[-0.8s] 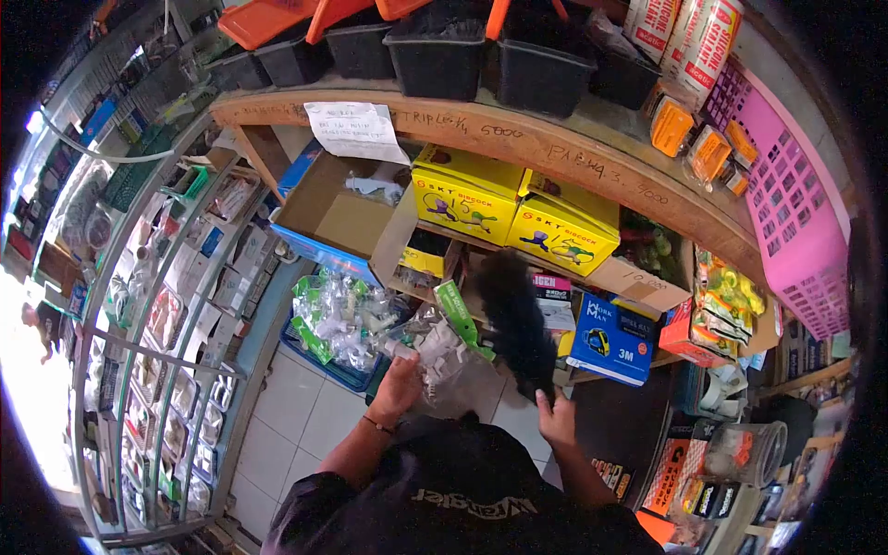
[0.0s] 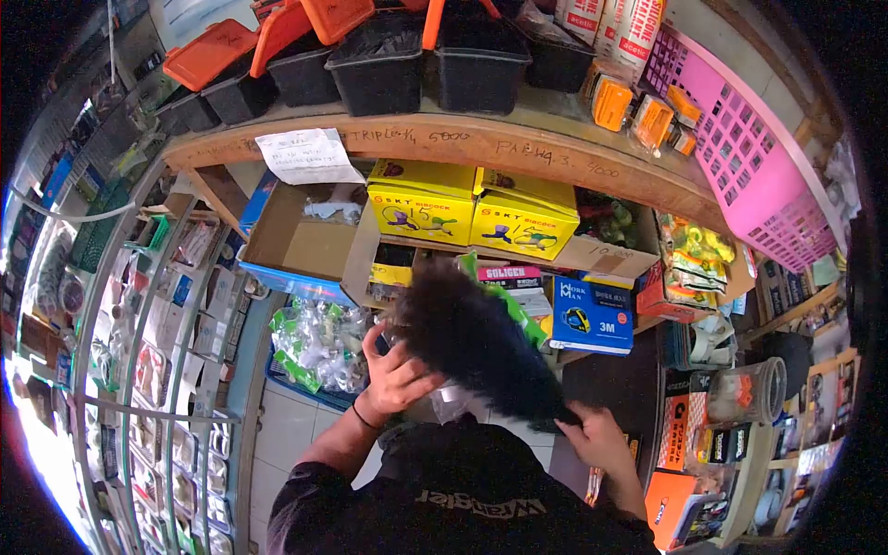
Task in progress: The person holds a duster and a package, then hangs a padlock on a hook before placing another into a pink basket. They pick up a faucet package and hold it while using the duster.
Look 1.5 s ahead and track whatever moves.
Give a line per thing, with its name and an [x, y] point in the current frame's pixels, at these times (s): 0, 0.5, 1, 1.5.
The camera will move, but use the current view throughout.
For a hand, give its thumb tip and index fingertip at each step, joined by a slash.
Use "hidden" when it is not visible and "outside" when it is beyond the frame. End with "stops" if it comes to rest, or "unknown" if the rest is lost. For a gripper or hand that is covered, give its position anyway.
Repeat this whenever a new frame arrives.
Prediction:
black feather duster: [479, 341] [470, 340] [485, 321] [478, 320]
clear plastic faucet package with green label: [447, 388] [439, 375] [435, 348] [438, 357]
left hand: [436, 369]/[451, 368] [423, 368]/[435, 358] [423, 372]/[434, 362] [422, 372]/[430, 365]
right hand: [564, 418]/[566, 403] [544, 415]/[546, 397] [536, 407]/[537, 390] [535, 410]/[537, 394]

